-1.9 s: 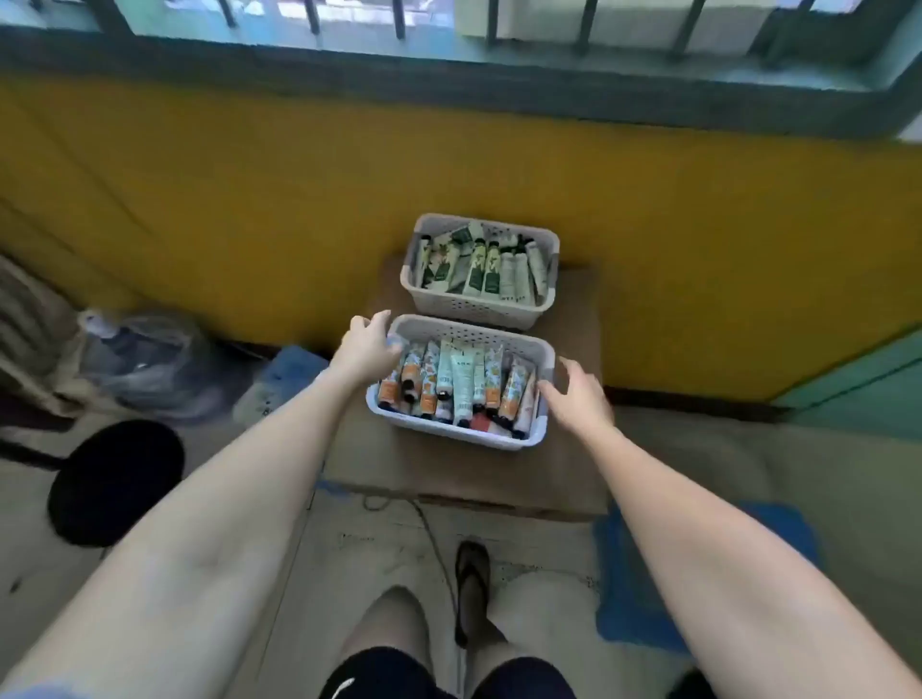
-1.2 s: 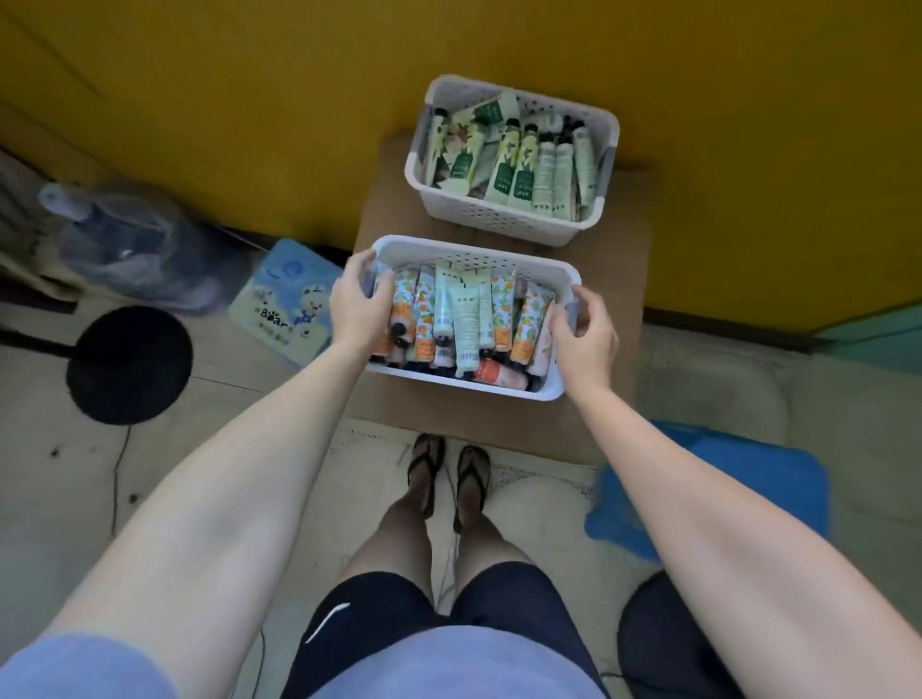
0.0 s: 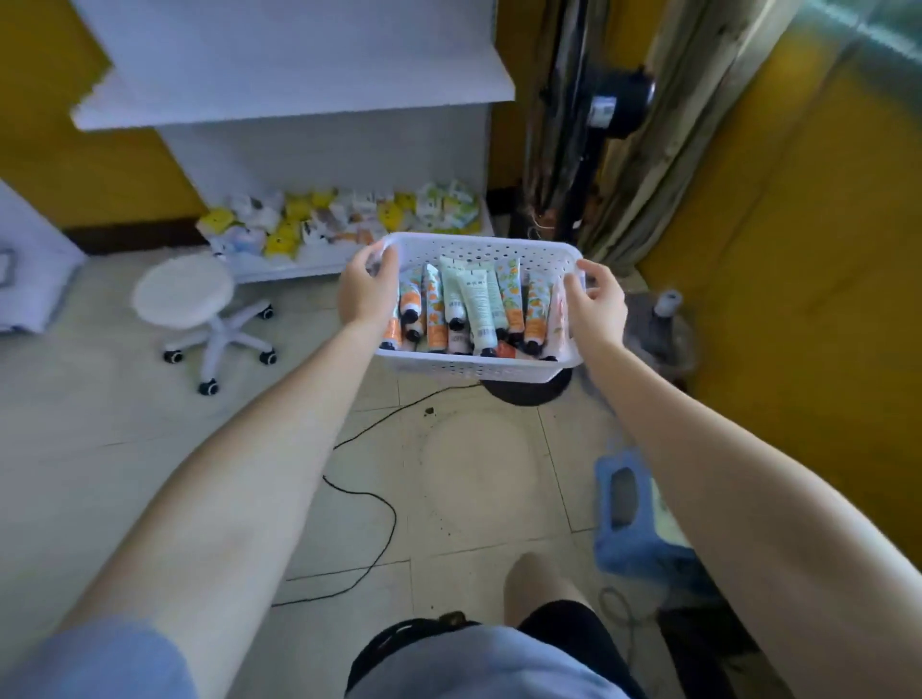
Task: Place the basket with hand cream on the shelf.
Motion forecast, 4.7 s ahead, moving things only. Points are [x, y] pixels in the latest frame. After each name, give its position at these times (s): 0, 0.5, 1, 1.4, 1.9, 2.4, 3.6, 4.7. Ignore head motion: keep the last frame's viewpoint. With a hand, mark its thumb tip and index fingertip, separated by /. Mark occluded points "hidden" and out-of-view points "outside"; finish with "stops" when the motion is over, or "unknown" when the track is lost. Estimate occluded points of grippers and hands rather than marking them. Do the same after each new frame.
white basket of orange and mixed tubes: [477, 307] [333, 48] outside outside outside outside outside hidden
left hand: [390, 245]/[387, 243] outside outside outside outside outside outside [375, 32]/[387, 39]
right hand: [571, 272]/[574, 261] outside outside outside outside outside outside [376, 66]/[397, 60]

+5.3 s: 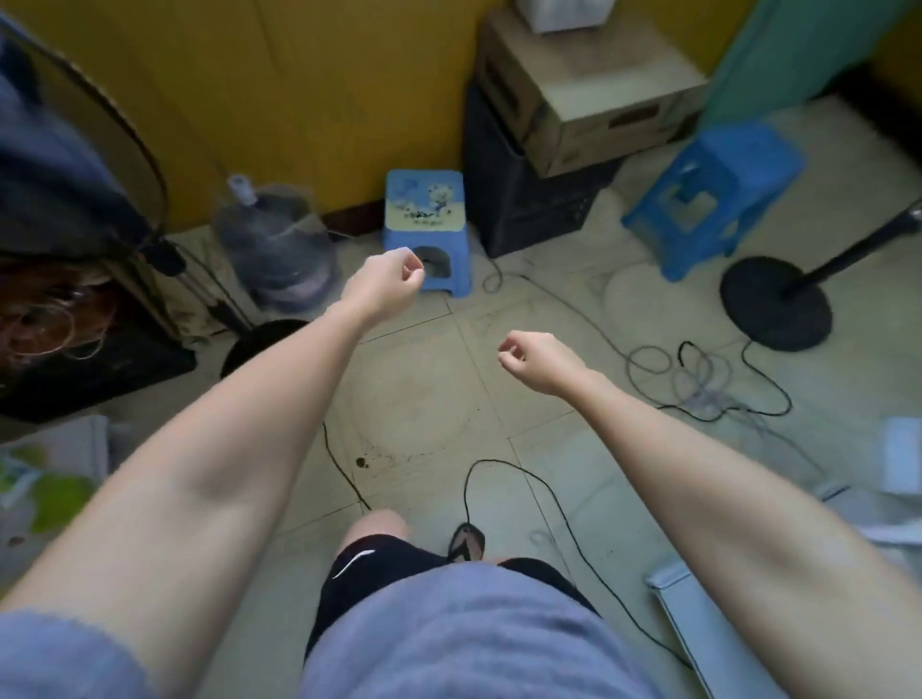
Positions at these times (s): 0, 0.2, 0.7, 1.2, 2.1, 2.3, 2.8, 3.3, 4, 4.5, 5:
white basket of green tubes: [565, 13] [565, 13] [565, 13] [565, 13] [557, 9] [554, 14] [554, 36] [512, 93] [437, 280] outside hidden
left hand: [419, 268]/[419, 270] [516, 204]/[511, 212] outside outside outside outside outside [520, 75]/[500, 80] [490, 343]/[456, 383] unknown
right hand: [501, 350]/[500, 349] [584, 300]/[579, 299] [710, 77]/[702, 79] outside outside outside outside [534, 5]/[518, 8] [408, 134]/[381, 149] unknown

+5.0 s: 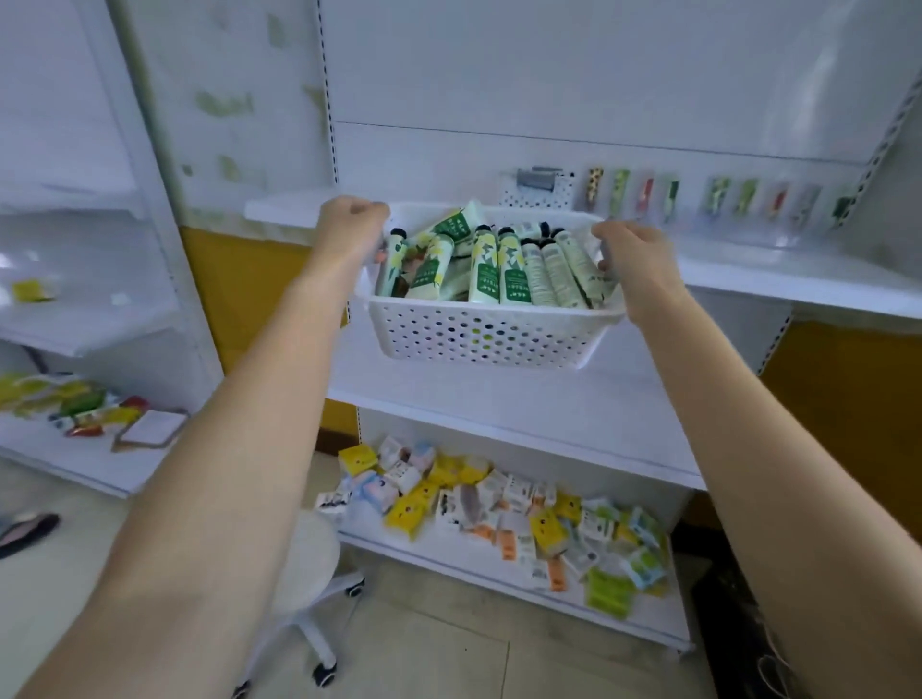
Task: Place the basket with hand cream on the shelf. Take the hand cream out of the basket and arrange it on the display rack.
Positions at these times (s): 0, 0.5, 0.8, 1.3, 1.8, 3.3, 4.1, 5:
white basket of orange and mixed tubes: [539, 189] [539, 189] [539, 189] [539, 189] [539, 189] [555, 210] [541, 210] [541, 210]
white basket of green tubes: [487, 285] [423, 203] [409, 198] [426, 197] [425, 194] [464, 188] stops
left hand: [379, 213]/[382, 224] [349, 149]/[344, 159] [359, 143]/[341, 157] [380, 133]/[358, 157] [392, 141]/[387, 139] [537, 156]/[539, 156] [536, 174]/[538, 173] [548, 164]/[546, 159]
right hand: [596, 225]/[595, 239] [474, 142]/[476, 147] [450, 141]/[456, 157] [430, 146]/[436, 144] [431, 156]/[439, 146] [574, 169]/[582, 173] [566, 162]/[556, 154] [587, 149]/[580, 142]

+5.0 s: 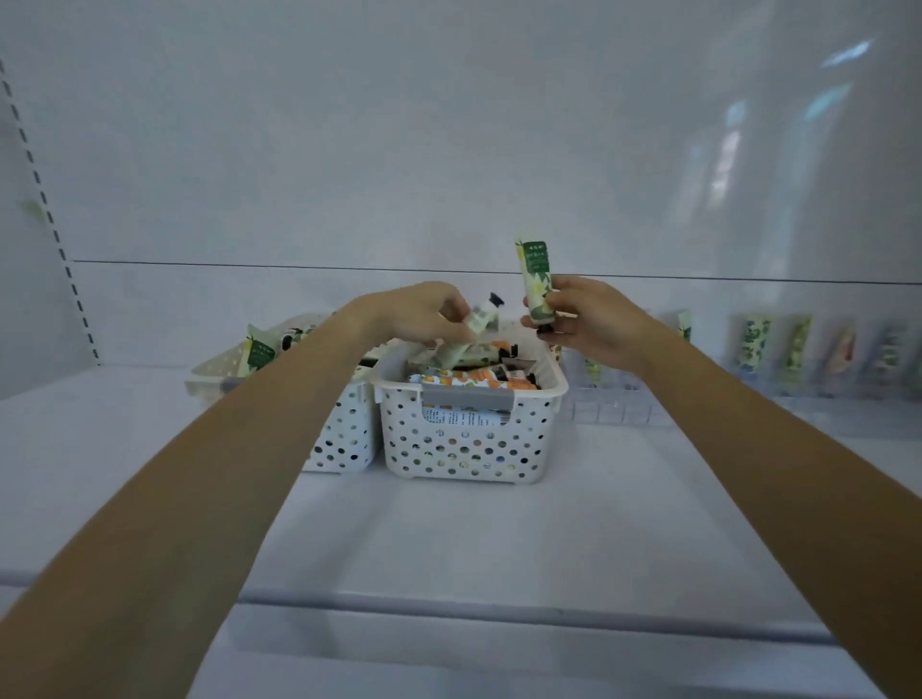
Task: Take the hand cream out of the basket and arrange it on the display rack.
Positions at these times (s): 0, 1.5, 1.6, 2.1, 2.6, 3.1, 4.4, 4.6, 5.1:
green hand cream tube: [536, 284] outside outside outside outside stops
green hand cream tube: [470, 329] [916, 329] outside outside outside outside outside stops
left hand: [475, 332]/[469, 320] [907, 337]/[912, 329] [913, 339]/[916, 331] [920, 362]/outside outside [919, 402]/[901, 397] [893, 333]/[871, 321] [714, 265]/[694, 253] [447, 352]/[446, 341]
right hand: [544, 299]/[527, 286] outside outside outside outside outside outside [797, 295]/[772, 267] [504, 318]/[497, 340]

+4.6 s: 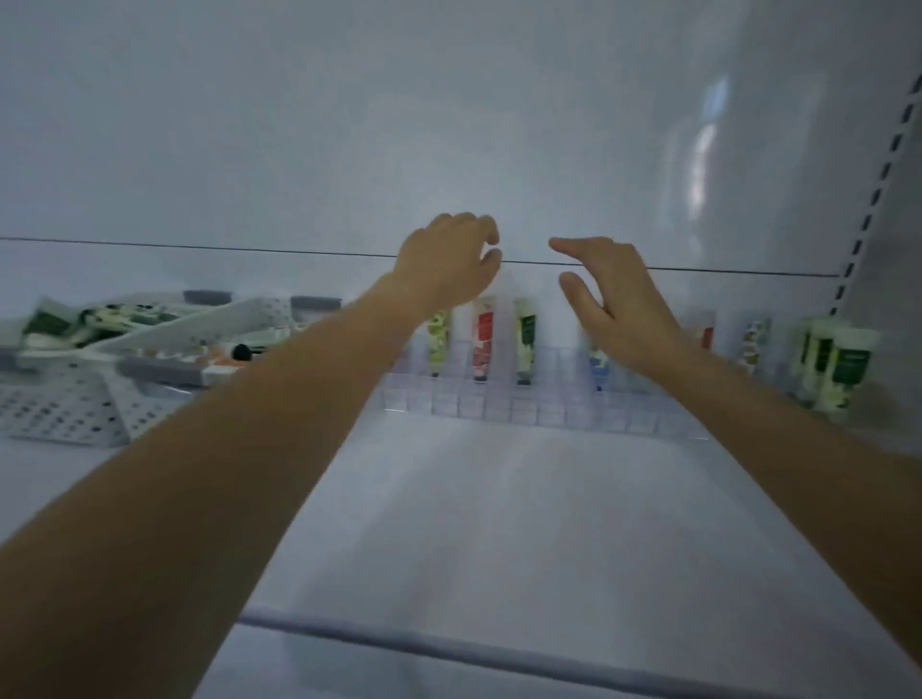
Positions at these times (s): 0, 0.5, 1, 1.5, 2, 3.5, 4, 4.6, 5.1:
green hand cream tube: hidden [270, 336] [265, 336] [260, 336] [266, 282] [701, 356] [702, 357] [715, 357] [864, 341]
orange and blue hand cream tube: hidden hidden hidden [252, 338] [341, 288] [789, 311] [777, 344] [773, 363] [773, 363]
left hand: [496, 245]/[492, 233] [236, 331]/[251, 321] [247, 335]/[260, 327] [223, 338]/[278, 327] [271, 275]/[267, 277] [709, 354]/[709, 356] [704, 356]/[708, 355] [712, 357]/[711, 347] [731, 408]/[721, 386]
right hand: [565, 278]/[553, 248] [265, 296]/[275, 319] [199, 353]/[199, 358] [269, 320]/[253, 303] [378, 271]/[365, 280] [785, 296]/[798, 269] [777, 315]/[772, 302] [755, 290]/[749, 279] [878, 310]/[886, 287]

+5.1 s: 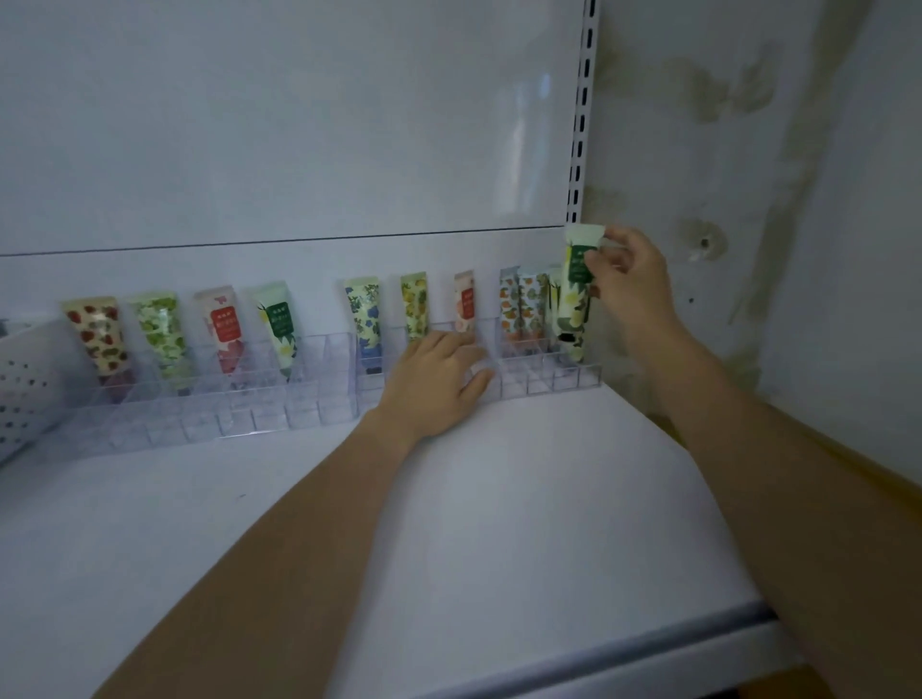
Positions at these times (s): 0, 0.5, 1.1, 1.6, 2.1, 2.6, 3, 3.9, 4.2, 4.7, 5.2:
green hand cream tube: [578, 281] [583, 324] [540, 334] stops
orange and blue hand cream tube: hidden hidden hidden hidden hidden hidden outside [470, 256] [511, 269] [514, 307] [515, 307]
orange and blue hand cream tube: hidden hidden hidden outside outside outside outside [387, 308] [432, 357] [421, 364] [427, 364]
left hand: [489, 365]/[486, 344] [487, 370]/[485, 344] [418, 281]/[416, 251] outside outside outside outside [384, 279]/[382, 263] [431, 324]/[423, 308] [418, 328]/[412, 310] [422, 328]/[414, 312]
right hand: [589, 251]/[595, 229] [590, 301]/[585, 289] [531, 260]/[523, 216] outside outside outside outside [439, 260]/[477, 236] [493, 289]/[514, 258] [505, 320]/[535, 277] [419, 355]/[440, 315]

